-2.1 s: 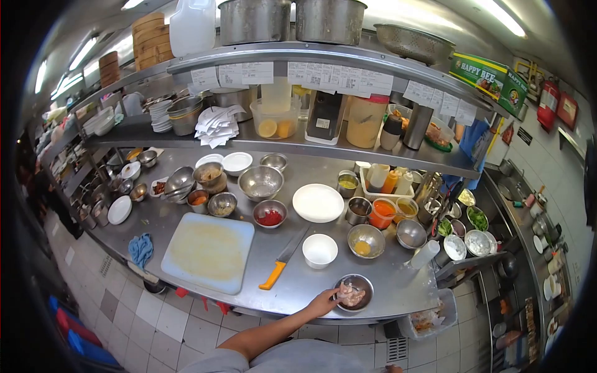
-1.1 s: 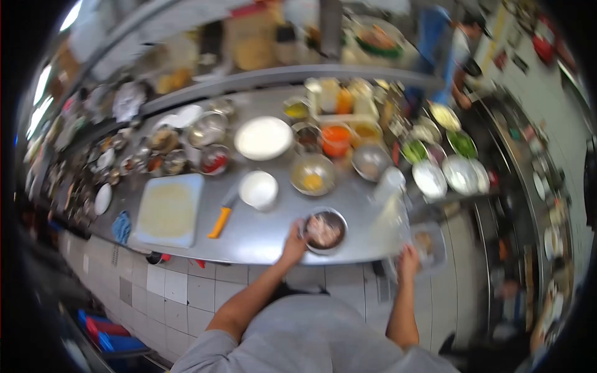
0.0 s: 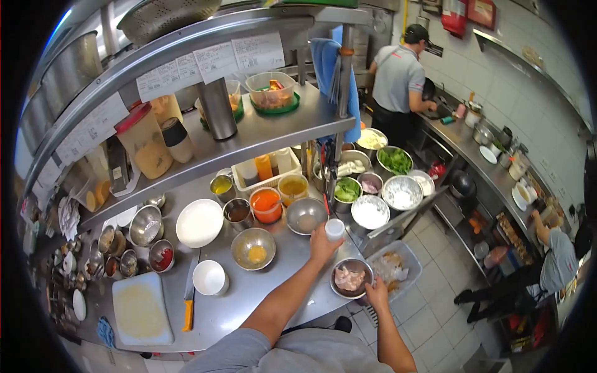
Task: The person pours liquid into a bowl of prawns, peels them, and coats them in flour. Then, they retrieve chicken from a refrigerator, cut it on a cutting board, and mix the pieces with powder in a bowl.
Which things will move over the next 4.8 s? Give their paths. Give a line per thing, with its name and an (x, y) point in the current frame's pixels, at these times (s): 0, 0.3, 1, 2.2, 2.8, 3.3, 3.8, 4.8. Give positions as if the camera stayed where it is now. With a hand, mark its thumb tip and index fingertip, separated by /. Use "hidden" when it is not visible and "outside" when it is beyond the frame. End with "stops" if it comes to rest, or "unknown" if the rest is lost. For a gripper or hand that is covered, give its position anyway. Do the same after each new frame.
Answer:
small steel mixing bowl: (352, 279) (354, 273) (349, 267) (349, 267) (336, 273) (333, 276) (327, 278) (390, 308)
translucent white squeeze bottle: (334, 233) (312, 251) (329, 277) (301, 251) stops
raw chicken pieces: (349, 279) (355, 271) (348, 268) (338, 271) (326, 277) (322, 283) (313, 285) (401, 319)
left hand: (343, 241)/(324, 223) (325, 255)/(308, 237) (338, 290)/(334, 282) (309, 263)/(290, 246) (320, 281)/(316, 281) (314, 283)/(310, 284) (308, 285)/(306, 284) (381, 316)/(386, 311)
right hand: (365, 283)/(371, 274) (375, 274)/(381, 260) (349, 271)/(349, 262) (349, 276)/(342, 266) (326, 276)/(322, 269) (318, 283)/(317, 275) (314, 289)/(311, 276) (387, 320)/(392, 316)

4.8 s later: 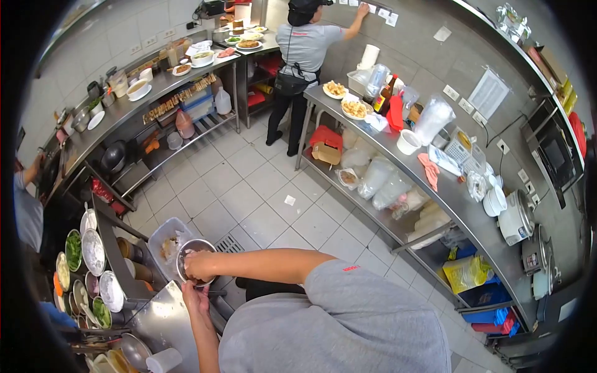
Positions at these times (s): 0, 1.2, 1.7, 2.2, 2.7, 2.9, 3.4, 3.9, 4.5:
small steel mixing bowl: (197, 262) (168, 296) (148, 324) (147, 324) (142, 320) (138, 318) (127, 315) (128, 315) (201, 326)
raw chicken pieces: (193, 261) (150, 308) (134, 322) (132, 322) (129, 322) (127, 323) (123, 321) (124, 319) (207, 338)
left hand: (194, 281)/(189, 276) (160, 318)/(157, 320) (144, 335)/(143, 338) (143, 332)/(142, 336) (141, 332)/(143, 336) (137, 332)/(139, 335) (130, 328)/(133, 333) (130, 325)/(134, 330) (214, 344)/(219, 347)
right hand: (196, 276)/(192, 270) (151, 306)/(147, 307) (115, 299)/(113, 308) (118, 288)/(114, 296) (114, 289)/(115, 298) (120, 288)/(122, 297) (118, 287)/(118, 292) (98, 299)/(98, 307) (218, 338)/(209, 349)

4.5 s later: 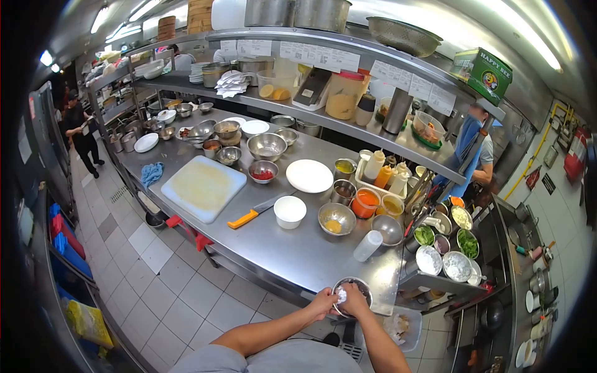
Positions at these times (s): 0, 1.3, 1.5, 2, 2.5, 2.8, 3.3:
small steel mixing bowl: (352, 297) (324, 301) (320, 297) (321, 300) (317, 298) (319, 298) (311, 297)
raw chicken pieces: (347, 297) (322, 295) (316, 298) (317, 296) (316, 291) (314, 298) (308, 296)
left hand: (341, 295)/(336, 295) (317, 299)/(315, 296) (312, 296)/(310, 293) (313, 301)/(311, 297) (309, 298)/(306, 295) (306, 295)/(305, 294) (303, 299)/(299, 297)
right hand: (339, 301)/(342, 287) (330, 299)/(331, 287) (321, 307)/(317, 295) (320, 301)/(322, 288) (320, 300)/(321, 286) (317, 302)/(319, 289) (309, 304)/(309, 291)

